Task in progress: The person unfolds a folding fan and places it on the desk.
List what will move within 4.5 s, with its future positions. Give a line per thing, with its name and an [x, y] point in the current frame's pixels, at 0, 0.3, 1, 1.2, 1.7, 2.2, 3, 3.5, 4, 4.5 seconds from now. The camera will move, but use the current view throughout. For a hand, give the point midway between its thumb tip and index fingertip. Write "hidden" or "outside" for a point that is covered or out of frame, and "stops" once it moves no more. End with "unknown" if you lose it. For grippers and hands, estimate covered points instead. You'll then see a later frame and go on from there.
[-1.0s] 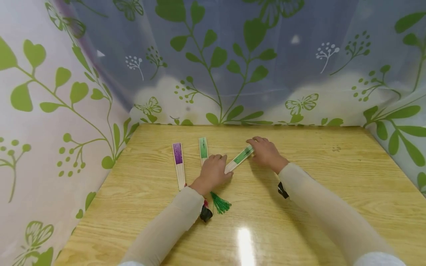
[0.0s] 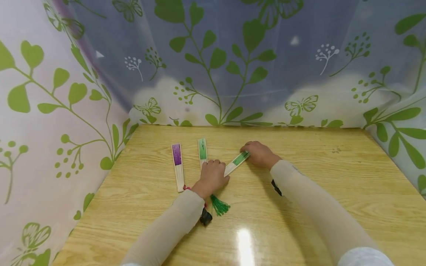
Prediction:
green folding fan without tassel: [234, 163] [234, 163] [236, 161] [236, 160] [239, 163] [242, 169] [243, 161] stops
left hand: [226, 172] [225, 171] [228, 169] [231, 167] [236, 167] [239, 171] [241, 170] [240, 168] stops
right hand: [243, 154] [242, 153] [246, 149] [245, 148] [247, 145] [249, 147] [251, 141] [243, 154] stops

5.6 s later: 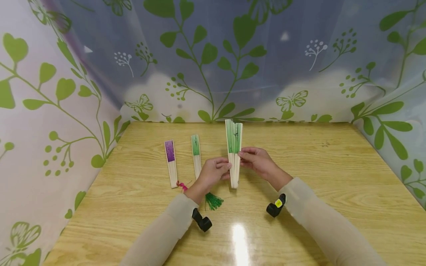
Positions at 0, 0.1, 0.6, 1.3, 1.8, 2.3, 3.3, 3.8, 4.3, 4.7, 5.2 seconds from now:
green folding fan without tassel: [234, 154] [234, 152] [234, 148] [231, 143] [230, 142] [229, 140] [227, 135] [227, 134] stops
left hand: [230, 161] [230, 160] [227, 158] [222, 156] [220, 158] [219, 156] [216, 154] [215, 153] [213, 152] stops
right hand: [238, 152] [239, 151] [242, 150] [247, 149] [249, 148] [251, 146] [253, 148] [253, 148] [253, 149] stops

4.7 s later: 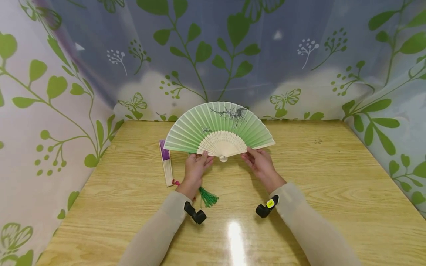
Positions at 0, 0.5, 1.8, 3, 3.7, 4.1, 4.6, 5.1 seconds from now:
green folding fan without tassel: [221, 130] [220, 131] [244, 133] [286, 139] [302, 143] [316, 143] stops
left hand: [206, 150] [205, 149] [227, 146] [257, 141] [263, 147] [253, 146] [244, 147] [239, 148]
right hand: [246, 148] [245, 149] [266, 150] [302, 151] [316, 154] [327, 154] unknown

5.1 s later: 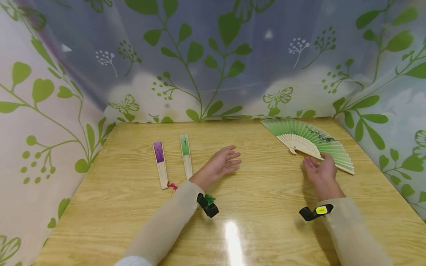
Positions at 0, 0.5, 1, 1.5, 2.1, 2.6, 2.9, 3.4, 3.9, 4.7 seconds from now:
left hand: [233, 148] [225, 149] [207, 147] [193, 146] [181, 146] [178, 148] [177, 149] [174, 147] [171, 147] [174, 148]

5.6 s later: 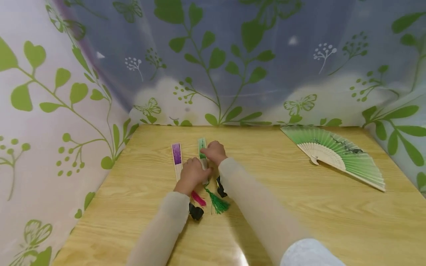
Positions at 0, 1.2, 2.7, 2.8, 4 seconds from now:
green folding fan with green tassel: [203, 158] [204, 158] [209, 156] [210, 157] [217, 162]
left hand: [205, 165] [204, 169] [210, 167] [212, 168] [215, 171]
right hand: [207, 151] [202, 154] [211, 149] [211, 147] [218, 156]

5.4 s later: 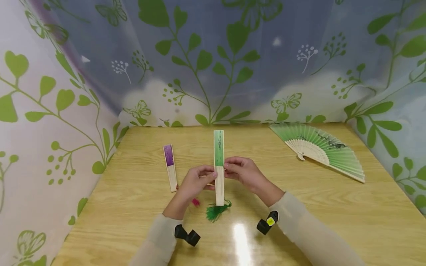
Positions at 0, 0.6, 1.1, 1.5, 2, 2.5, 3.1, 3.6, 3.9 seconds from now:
green folding fan with green tassel: [219, 167] [219, 167] [220, 167] [223, 167] [223, 165] [223, 161] [223, 157] [223, 153] [223, 152]
left hand: [217, 170] [217, 169] [218, 169] [220, 169] [218, 167] [216, 165] [213, 163] [210, 165] [210, 165]
right hand: [223, 162] [223, 162] [224, 162] [226, 162] [229, 161] [234, 160] [239, 158] [243, 157] [245, 156]

